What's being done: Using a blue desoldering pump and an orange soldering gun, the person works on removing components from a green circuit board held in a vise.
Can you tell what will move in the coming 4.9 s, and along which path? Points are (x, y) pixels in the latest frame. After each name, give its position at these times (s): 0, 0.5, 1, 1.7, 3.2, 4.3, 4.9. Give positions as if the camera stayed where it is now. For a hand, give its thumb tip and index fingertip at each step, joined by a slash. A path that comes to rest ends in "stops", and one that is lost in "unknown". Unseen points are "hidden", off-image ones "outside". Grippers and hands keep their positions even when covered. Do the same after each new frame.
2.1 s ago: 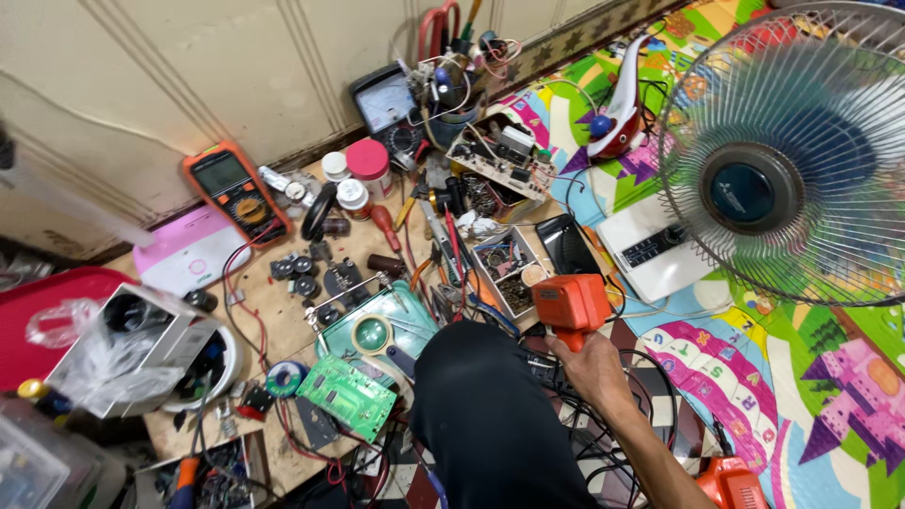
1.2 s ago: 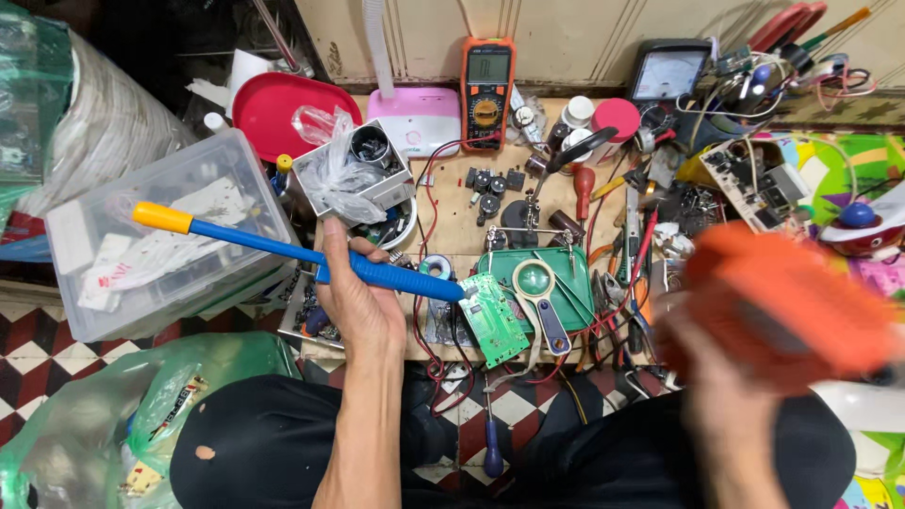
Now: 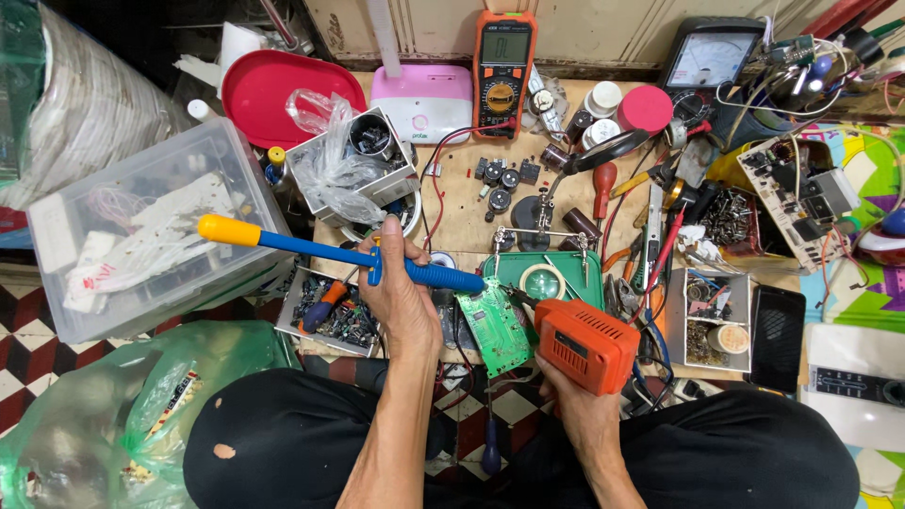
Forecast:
right hand: (542, 357)/(551, 338) (543, 355)/(547, 352) (539, 355)/(552, 328) (536, 354)/(547, 334) (537, 350)/(541, 358) (539, 348)/(544, 362) (541, 345)/(548, 354)

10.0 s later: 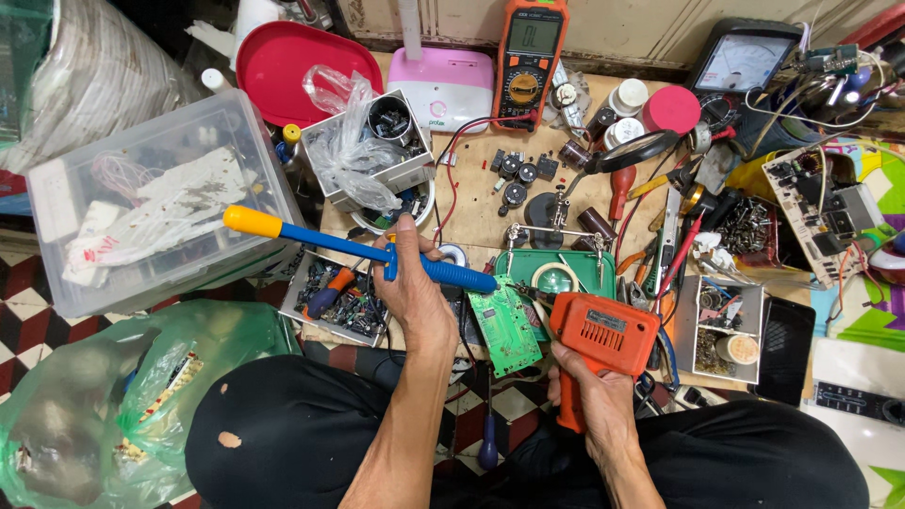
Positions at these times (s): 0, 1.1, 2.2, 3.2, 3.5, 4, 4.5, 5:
orange soldering gun: (604, 335) (778, 404) (602, 333) stops
blue desoldering pump with yellow cap: (379, 254) (355, 276) (378, 265) stops
left hand: (401, 224)/(404, 229) (372, 234)/(380, 248) (402, 233)/(404, 245) (401, 234)/(395, 241) (400, 235)/(395, 239) (398, 234)/(395, 245) (397, 232)/(399, 240) (397, 231)/(399, 238)
right hand: (557, 347)/(560, 350) (720, 396)/(702, 414) (562, 347)/(557, 365) (566, 342)/(557, 371) (565, 343)/(558, 371) (565, 342)/(559, 364) (564, 344)/(557, 360) (563, 344)/(557, 353)

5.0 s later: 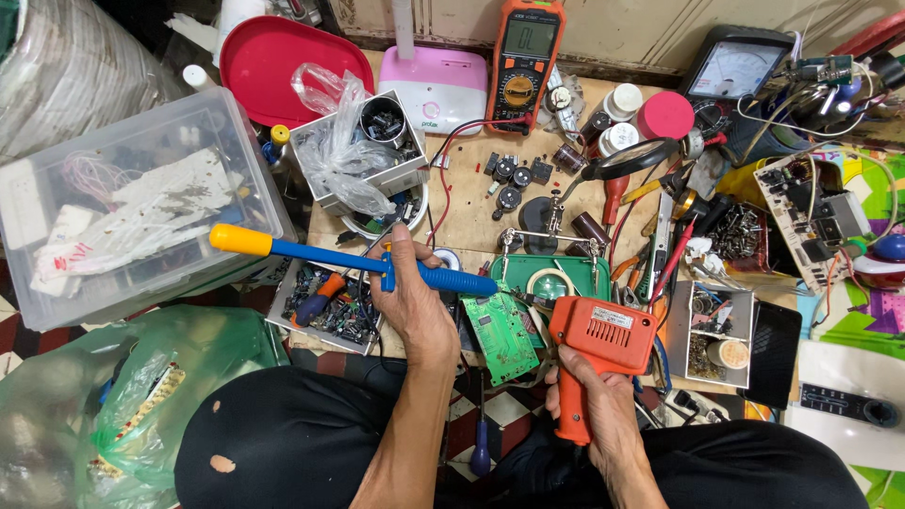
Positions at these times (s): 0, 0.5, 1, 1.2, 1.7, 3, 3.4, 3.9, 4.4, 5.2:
orange soldering gun: (604, 335) (602, 334) (603, 337) (625, 350) (747, 358) (807, 381) (614, 371) (601, 357) (594, 354) (640, 367)
blue desoldering pump with yellow cap: (375, 266) (390, 249) (399, 245) (354, 260) (505, 453) (529, 411) (435, 324) (456, 319) (456, 319) (410, 348)
left hand: (395, 234)/(397, 241) (414, 218)/(423, 227) (427, 214)/(447, 244) (376, 231)/(394, 235) (480, 450)/(515, 436) (505, 409)/(520, 405) (467, 319)/(465, 318) (482, 314)/(475, 315) (481, 313)/(470, 313) (430, 342)/(425, 339)
right hand: (562, 349)/(555, 358) (562, 349)/(555, 358) (561, 350)/(555, 365) (583, 361)/(568, 372) (685, 367)/(659, 354) (723, 375)/(716, 348) (565, 398)/(596, 351) (555, 378)/(568, 361) (549, 368)/(550, 376) (586, 367)/(590, 363)

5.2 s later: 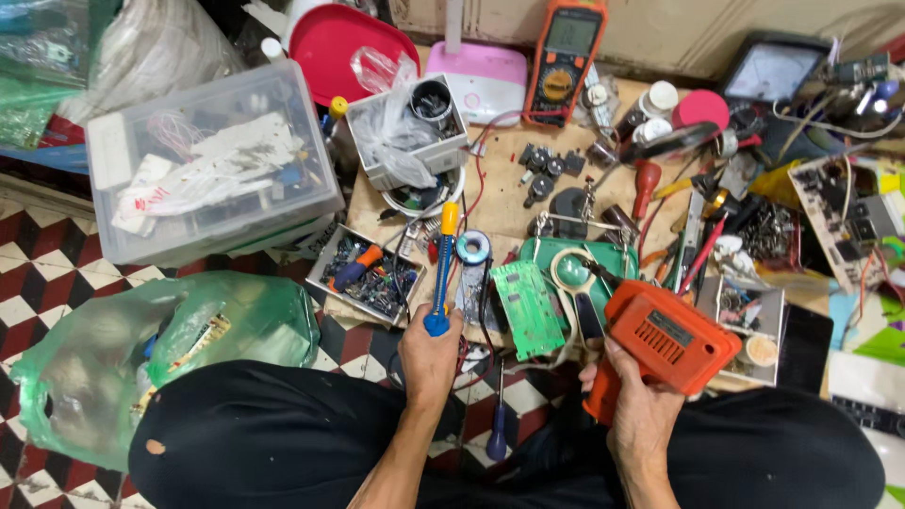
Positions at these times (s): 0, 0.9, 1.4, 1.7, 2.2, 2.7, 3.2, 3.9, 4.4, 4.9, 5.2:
orange soldering gun: (665, 338) (660, 363) (659, 362) (660, 362) (662, 362) (643, 356) (624, 342) (631, 343) (637, 336) (625, 335) (623, 334)
blue desoldering pump with yellow cap: (438, 317) (466, 320) (443, 321) (422, 323) (447, 302) (478, 288) (473, 285) (461, 277) (473, 274) (483, 281) (484, 279)
left hand: (458, 312)/(453, 311) (492, 325)/(472, 320) (471, 315)/(475, 315) (454, 311)/(453, 308) (476, 299)/(473, 284) (508, 288)/(500, 289) (506, 278)/(508, 276) (493, 265)/(499, 260) (501, 266)/(507, 267) (503, 274)/(504, 277) (504, 270)/(502, 274)
right hand: (611, 336)/(615, 334) (606, 366)/(607, 367) (606, 365)/(608, 362) (607, 368)/(606, 368) (609, 366)/(607, 367) (594, 362)/(593, 365) (580, 353)/(576, 353) (588, 349)/(584, 354) (592, 343)/(581, 349) (580, 343)/(574, 359) (581, 342)/(572, 357)

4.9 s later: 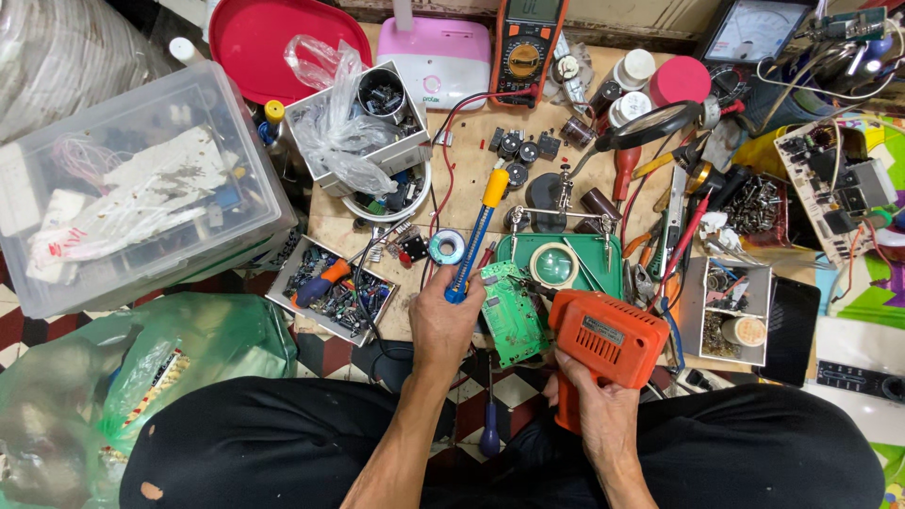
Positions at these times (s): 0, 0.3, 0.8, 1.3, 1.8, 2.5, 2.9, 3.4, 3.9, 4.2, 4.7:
blue desoldering pump with yellow cap: (457, 287) (457, 285) (461, 282) (460, 278) (461, 274) (459, 266) (457, 266) (453, 266) (440, 269) stops
left hand: (477, 278)/(479, 281) (478, 275)/(477, 278) (480, 273)/(472, 279) (478, 273)/(469, 281) (480, 271)/(462, 266) (476, 267)/(455, 258) (475, 267)/(456, 263) (469, 264)/(462, 277) (457, 265)/(455, 282) stops
right hand: (563, 350)/(558, 366) (563, 350)/(555, 365) (562, 350)/(555, 368) (563, 349)/(559, 363) (564, 347)/(560, 356) (564, 348)/(555, 356) (562, 349)/(554, 356) (571, 343)/(562, 351) stops

